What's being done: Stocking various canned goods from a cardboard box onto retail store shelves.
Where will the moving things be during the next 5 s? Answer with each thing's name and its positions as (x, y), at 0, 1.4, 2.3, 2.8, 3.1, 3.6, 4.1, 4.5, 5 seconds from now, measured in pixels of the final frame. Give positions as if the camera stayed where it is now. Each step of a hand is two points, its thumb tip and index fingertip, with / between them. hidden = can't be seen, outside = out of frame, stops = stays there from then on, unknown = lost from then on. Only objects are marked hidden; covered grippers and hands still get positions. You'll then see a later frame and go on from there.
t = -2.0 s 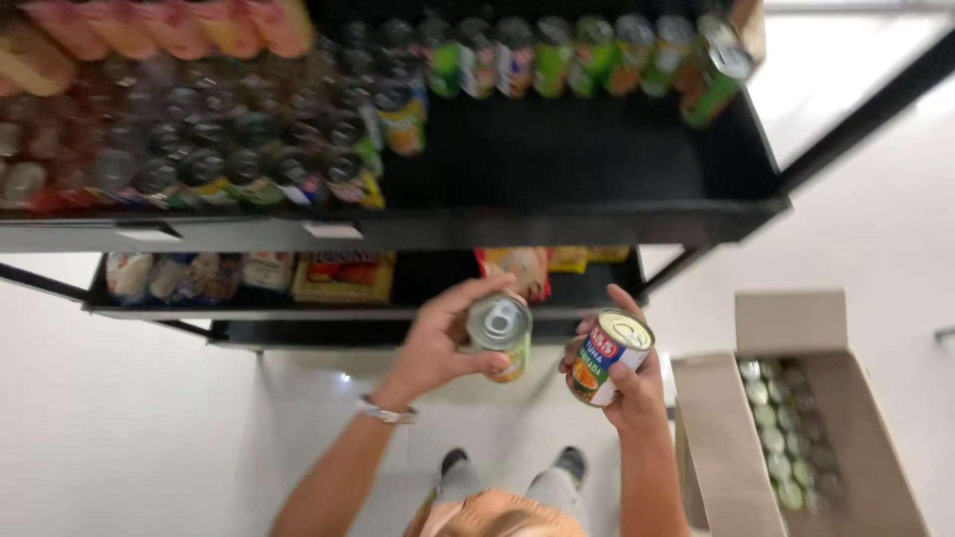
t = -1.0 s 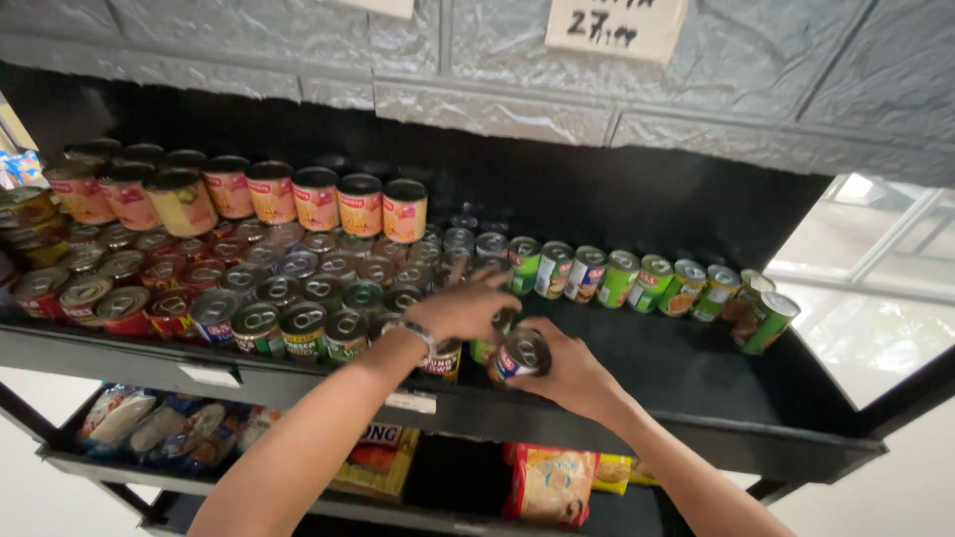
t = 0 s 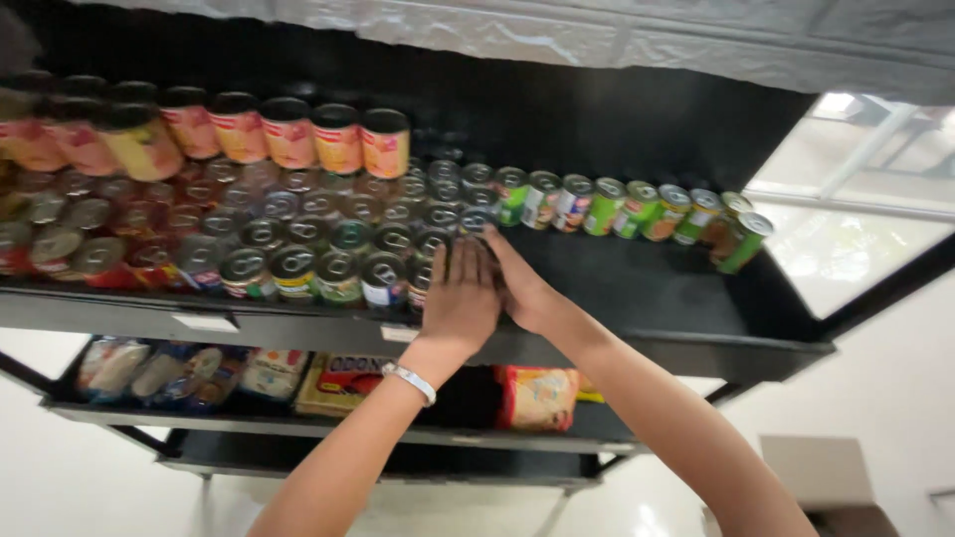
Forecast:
white and green labeled can: hidden hidden outside outside (829, 516) (594, 225) (528, 208) (523, 209) (530, 194)
blue 555 tuna can: hidden outside outside outside outside (758, 345) (615, 242) (556, 234) (530, 228)
left hand: (493, 290)/(479, 245) outside outside outside outside/(817, 475) (609, 251)/(596, 193) (537, 214)/(530, 170) (533, 197)/(536, 162) (514, 176)/(530, 160)
right hand: (488, 232)/(465, 244) outside outside outside outside (728, 380)/(762, 312) (593, 245)/(599, 211) (537, 234)/(544, 224) (528, 247)/(532, 197)

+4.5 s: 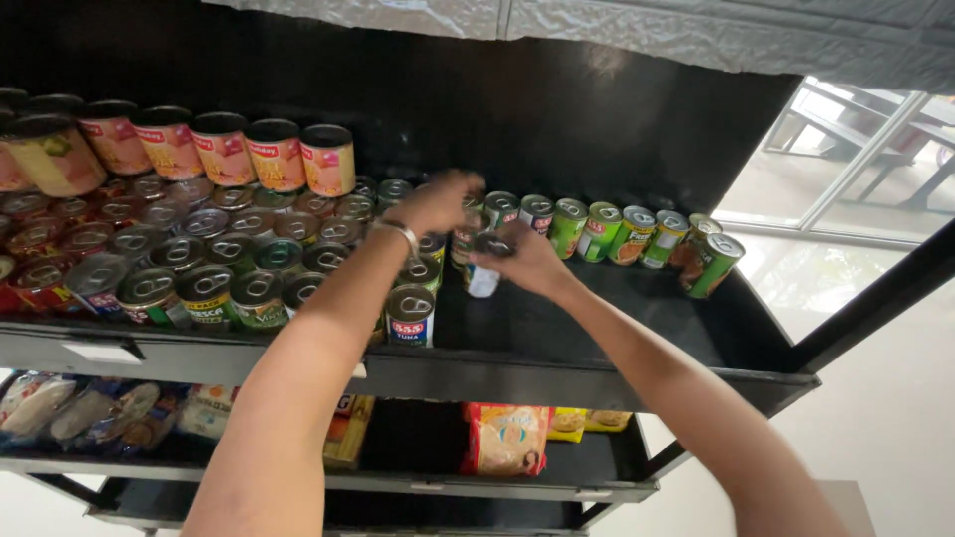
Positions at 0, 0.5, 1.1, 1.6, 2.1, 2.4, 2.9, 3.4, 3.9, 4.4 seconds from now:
blue 555 tuna can: (486, 264) (464, 258) hidden hidden hidden hidden hidden (505, 272) hidden hidden
dark green can with yellow stripe: hidden hidden hidden hidden outside outside outside (598, 535) (454, 285) (453, 282)
bright green and yellow can: hidden hidden hidden outside outside outside outside outside (590, 434) (482, 307)
left hand: (477, 225)/(480, 189) (449, 202)/(467, 185) outside outside outside outside outside outside/(597, 481) (470, 315)/(461, 270) (454, 295)/(462, 242)
right hand: (476, 265)/(487, 254) (471, 279)/(479, 226) outside outside outside outside outside outside (597, 469)/(628, 379) (478, 329)/(498, 271)

